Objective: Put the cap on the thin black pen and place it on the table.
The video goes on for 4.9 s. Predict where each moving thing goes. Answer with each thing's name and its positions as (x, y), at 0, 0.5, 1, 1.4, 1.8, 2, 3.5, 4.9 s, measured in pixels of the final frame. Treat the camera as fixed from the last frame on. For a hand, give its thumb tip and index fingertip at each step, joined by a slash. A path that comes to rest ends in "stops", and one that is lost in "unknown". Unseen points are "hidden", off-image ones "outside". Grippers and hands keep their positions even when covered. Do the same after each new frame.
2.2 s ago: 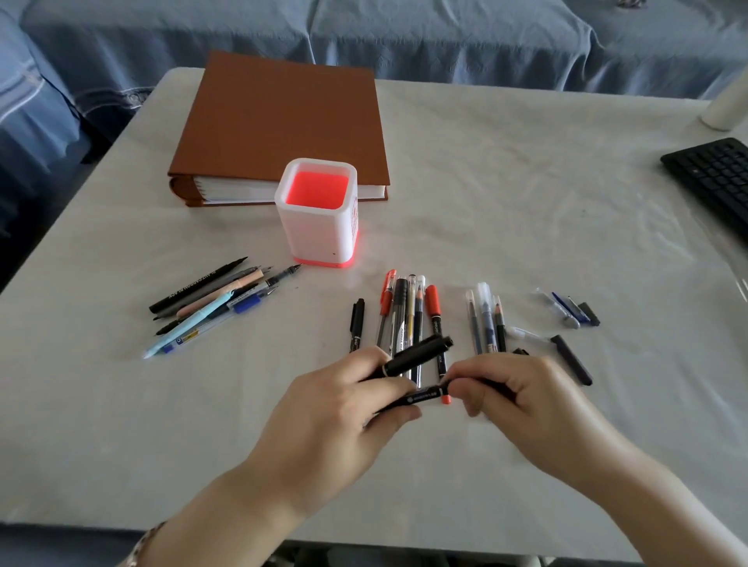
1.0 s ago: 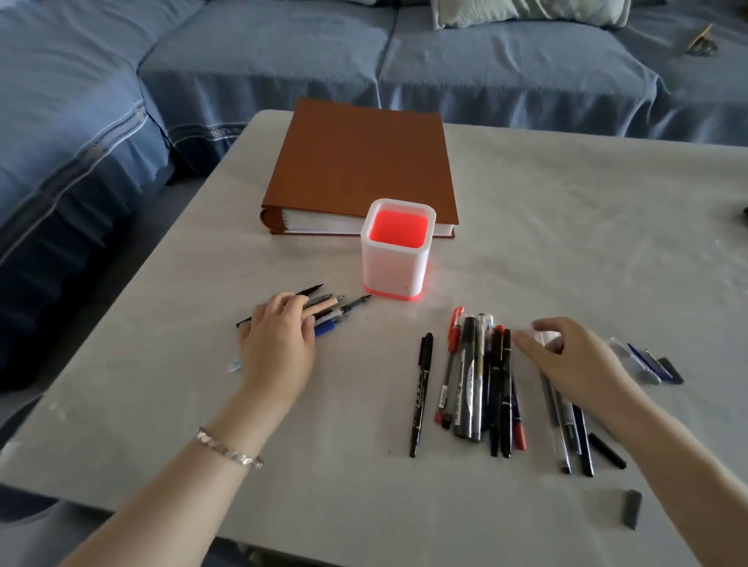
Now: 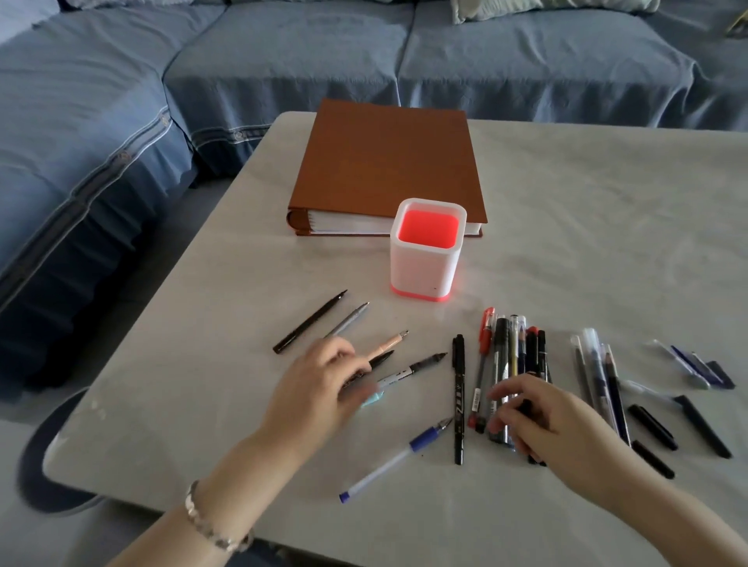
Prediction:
thin black twin-tip marker: (365, 369) (346, 376) (398, 365) (501, 370) (541, 379) (551, 380) (587, 402) (568, 473)
small black cap: hidden hidden hidden (572, 382) (601, 396) (580, 399) hidden hidden
black marker cap with clip: (652, 427) (652, 427) (652, 427) hidden hidden hidden (650, 423) (592, 463)
clear pen with blue grip: (396, 459) (400, 457) (404, 405) stops
peach pink pen: (380, 348) (345, 332) stops
left hand: (371, 376)/(365, 364) (343, 375)/(345, 363) (383, 358)/(398, 355) (441, 351)/(445, 351) (464, 356)/(457, 354) (472, 360)/(461, 356) (527, 399)/(550, 409) (519, 473)/(546, 480)
right hand: (497, 409)/(483, 404) (409, 435)/(394, 425) (477, 362)/(450, 339) (576, 390)/(562, 382) (607, 412)/(588, 389) (579, 421)/(574, 401) (653, 424)/(653, 410) (580, 468)/(558, 449)

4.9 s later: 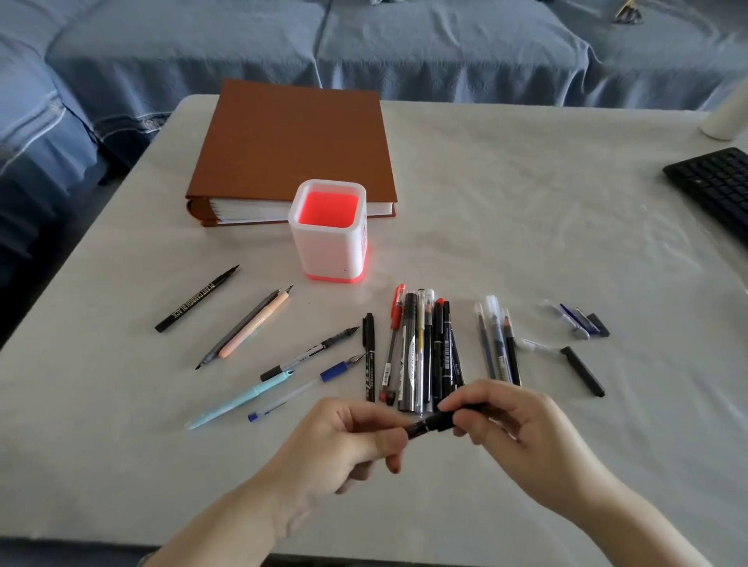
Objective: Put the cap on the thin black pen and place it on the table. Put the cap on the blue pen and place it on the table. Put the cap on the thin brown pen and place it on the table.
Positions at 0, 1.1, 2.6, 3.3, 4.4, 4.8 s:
thin black twin-tip marker: (418, 428) (463, 355) stops
clear pen with blue grip: (306, 387) (322, 376) (411, 401) (442, 370) (481, 360) (481, 360)
blue pen cap: (581, 319) hidden (457, 387) (498, 342) (465, 311) (465, 311)
dark rollerball pen: (310, 353) (310, 353) (310, 353) (310, 353) (431, 364) (435, 380)
long dark pen cap: (582, 371) (582, 371) (582, 371) (582, 371) (592, 359) (532, 365)
left hand: (407, 436)/(423, 439) (322, 389)/(327, 378) (411, 409)/(424, 385) (357, 357)/(349, 362) (421, 367)/(422, 374) (428, 393)/(434, 391)
right hand: (449, 422)/(429, 408) (569, 306)/(553, 295) (454, 357)/(431, 375) (453, 342)/(454, 369) (585, 356)/(582, 369) (523, 359)/(514, 363)

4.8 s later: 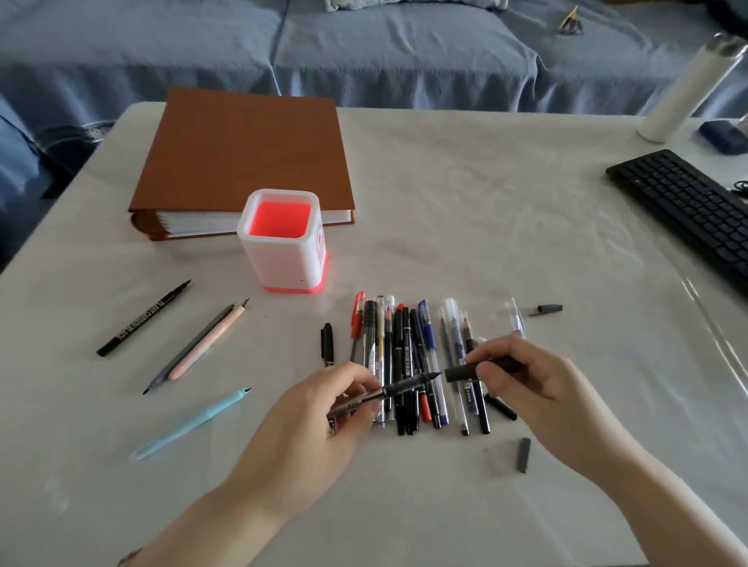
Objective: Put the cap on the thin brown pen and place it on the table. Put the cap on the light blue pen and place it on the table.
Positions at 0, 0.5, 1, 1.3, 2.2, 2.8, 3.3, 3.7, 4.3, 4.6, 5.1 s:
dark rollerball pen: (383, 392) (393, 412) (373, 408) (431, 369) (423, 360) stops
long dark pen cap: (479, 369) (439, 400) (411, 388) (458, 330) (421, 315) stops
light blue pen: (192, 423) (192, 423) (192, 423) (214, 409) (336, 390) (353, 404) (350, 403) (358, 408) (360, 407) (361, 405) (372, 404)
clear pen cap: (515, 319) (515, 319) (515, 319) (515, 319) (499, 324) (446, 375) (455, 377) (540, 358) (537, 353) stops
frosted white pen cap: (491, 350) (491, 350) (491, 350) (491, 350) (491, 350) (491, 350) (491, 350) (491, 350) (500, 350) (460, 358) (414, 384)
left hand: (382, 404)/(386, 402) (397, 425)/(400, 411) (373, 420)/(374, 420) (225, 433)/(224, 404) (343, 394)/(350, 389) (364, 416)/(372, 406) (363, 414)/(373, 407) (365, 418)/(377, 412) (366, 415)/(375, 410) (368, 417)/(379, 408) (377, 417)/(387, 405)
right hand: (475, 363)/(465, 367) (419, 400)/(408, 393) (377, 411)/(390, 394) (448, 318)/(436, 332) (492, 320)/(477, 311) (453, 360)/(442, 366) (474, 368)/(450, 368) (536, 345)/(527, 349) (494, 347)/(487, 324) (459, 356)/(452, 337) (409, 390)/(399, 376)

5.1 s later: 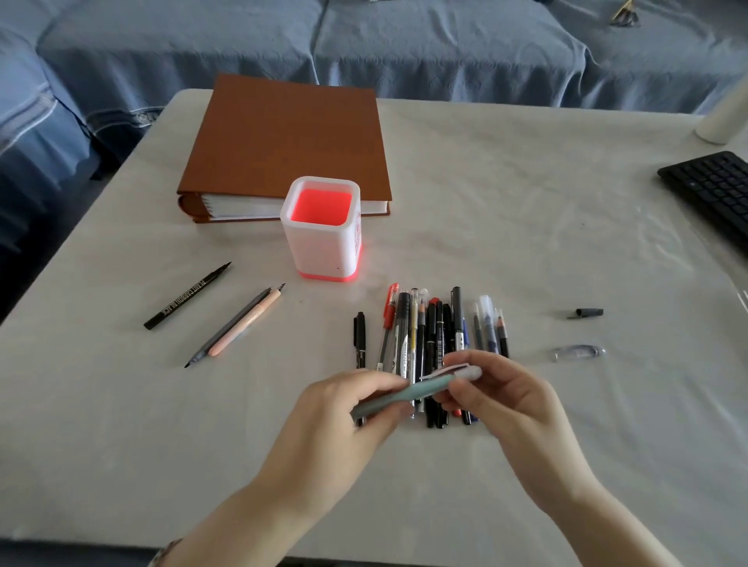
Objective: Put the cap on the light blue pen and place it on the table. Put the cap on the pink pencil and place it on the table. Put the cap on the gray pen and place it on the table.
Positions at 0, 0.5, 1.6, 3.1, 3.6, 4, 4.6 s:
light blue pen: (411, 392) (424, 370) (454, 359) stops
clear pen cap: (579, 352) (579, 352) hidden hidden (510, 324) (481, 317) (470, 309)
frosted white pen cap: (456, 375) (454, 354) (448, 319) stops
peach pink pen: (245, 320) (245, 320) (368, 351) (421, 422) (459, 356) (481, 365) (486, 344)
gray twin-tip pen: (228, 327) (228, 327) (228, 327) (228, 327) (256, 298) (276, 329) (381, 342)
gray cap with clip: (588, 312) (588, 312) (588, 312) (588, 312) (588, 312) (588, 312) (564, 321)
left hand: (414, 406)/(426, 394) (394, 354)/(400, 372) (368, 361)/(367, 363) (424, 425)/(425, 427) (259, 331)/(253, 308) (265, 339)/(268, 331) (387, 342)/(397, 340)
right hand: (447, 381)/(439, 366) (424, 365)/(433, 335) (558, 350)/(549, 337) (427, 391)/(454, 421) (486, 319)/(473, 338) (481, 307)/(479, 315) (560, 326)/(550, 317)

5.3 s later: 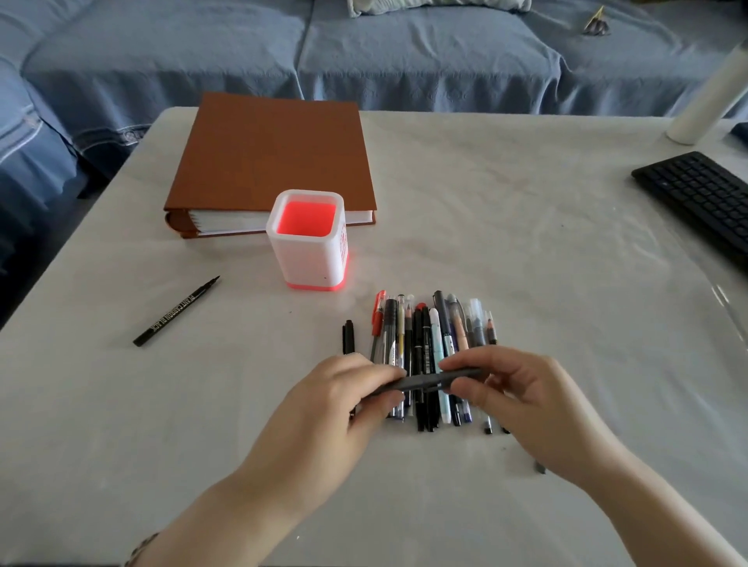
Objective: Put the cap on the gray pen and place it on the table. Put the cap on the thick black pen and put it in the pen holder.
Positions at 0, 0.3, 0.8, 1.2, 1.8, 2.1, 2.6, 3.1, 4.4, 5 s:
gray twin-tip pen: (411, 382) (414, 400) (430, 410) (367, 344) (345, 359) (346, 362) (348, 361) (370, 380) (412, 348) (412, 348)
gray cap with clip: (465, 375) (443, 397) (453, 409) (331, 307) (285, 357) (283, 360) (279, 357) (304, 374) (412, 298) (412, 298)
short gray cap: (540, 468) (541, 466) (542, 462) (543, 459) (476, 362) (448, 371) (450, 366) (449, 388) hidden hidden
black brush pen with lettering: (176, 311) (176, 311) (176, 311) (176, 311) (176, 311) (176, 311) (176, 311) (176, 311) (240, 331) (356, 375)
slim black pen cap: (523, 398) (523, 398) (523, 398) (523, 398) hidden hidden hidden hidden (521, 391) (494, 369)
left hand: (408, 392)/(414, 382) (420, 401)/(414, 411) (441, 412)/(429, 417) (356, 323)/(359, 324) (320, 352)/(316, 352) (322, 355)/(318, 353) (325, 352)/(318, 351) (354, 379)/(340, 367) (237, 338)/(231, 335) (357, 377)/(361, 380)
right hand: (442, 381)/(432, 363) (429, 411)/(413, 387) (434, 421)/(424, 398) (524, 436)/(544, 425) (467, 367)/(467, 354) (441, 371)/(436, 359) (447, 367)/(440, 355) (438, 395)/(433, 387) (516, 373)/(513, 353) (486, 379)/(484, 374)

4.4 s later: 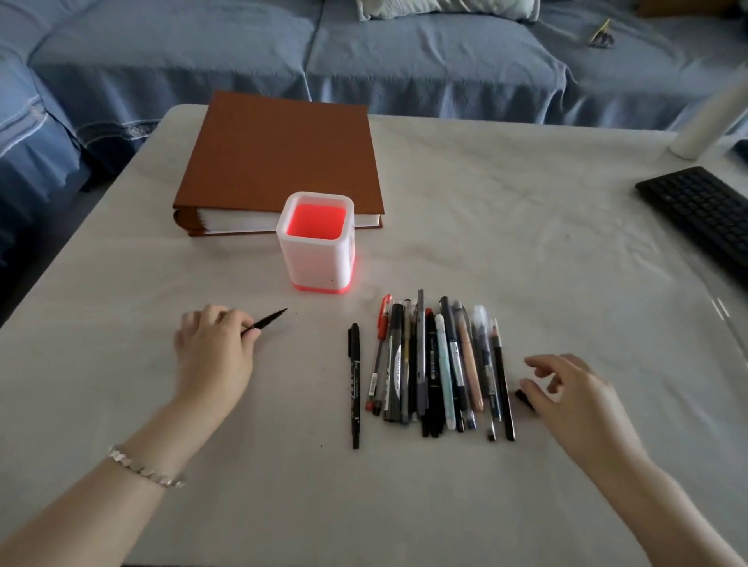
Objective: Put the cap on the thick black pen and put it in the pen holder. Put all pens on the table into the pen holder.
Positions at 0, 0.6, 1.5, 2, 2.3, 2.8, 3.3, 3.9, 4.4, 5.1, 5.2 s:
white and pink pen holder: (318, 242) (318, 242) (318, 242) (318, 242) (318, 242) (319, 243) (285, 299) (321, 335) stops
peach pink pen: (470, 361) (470, 361) (470, 361) (470, 361) (470, 361) (470, 361) (470, 361) (470, 361) (470, 361) (470, 361) (444, 353)
black brush pen with lettering: (248, 331) (372, 377) (401, 418) (419, 400) (434, 368) (436, 265) (318, 334) stops
slim black pen cap: (525, 399) (506, 376) (482, 390) (459, 390) (466, 358) (495, 260) (328, 333) stops
white-capped pen and black pencil bunch: (494, 372) (494, 372) (494, 372) (494, 372) (494, 372) (494, 372) (494, 372) (495, 374) (429, 223) (328, 310) (328, 310)
slim clear pen: (484, 392) (484, 392) (484, 392) (484, 392) (484, 392) (484, 392) (484, 392) (484, 392) (484, 392) (484, 392) (455, 372)
left hand: (244, 338)/(239, 334) (367, 380)/(372, 383) (419, 426)/(418, 403) (417, 407)/(431, 407) (423, 371)/(431, 383) (316, 258)/(310, 212) (269, 311)/(275, 317) (314, 372)/(315, 355) stops
right hand: (521, 381)/(518, 361) (494, 386)/(494, 381) (454, 393)/(456, 382) (436, 396)/(432, 400) (442, 365)/(439, 365) (476, 257)/(458, 262) (342, 241)/(349, 227) (475, 357)/(489, 349) (394, 222)/(396, 226) (450, 347)/(473, 342) (452, 354)/(467, 351)

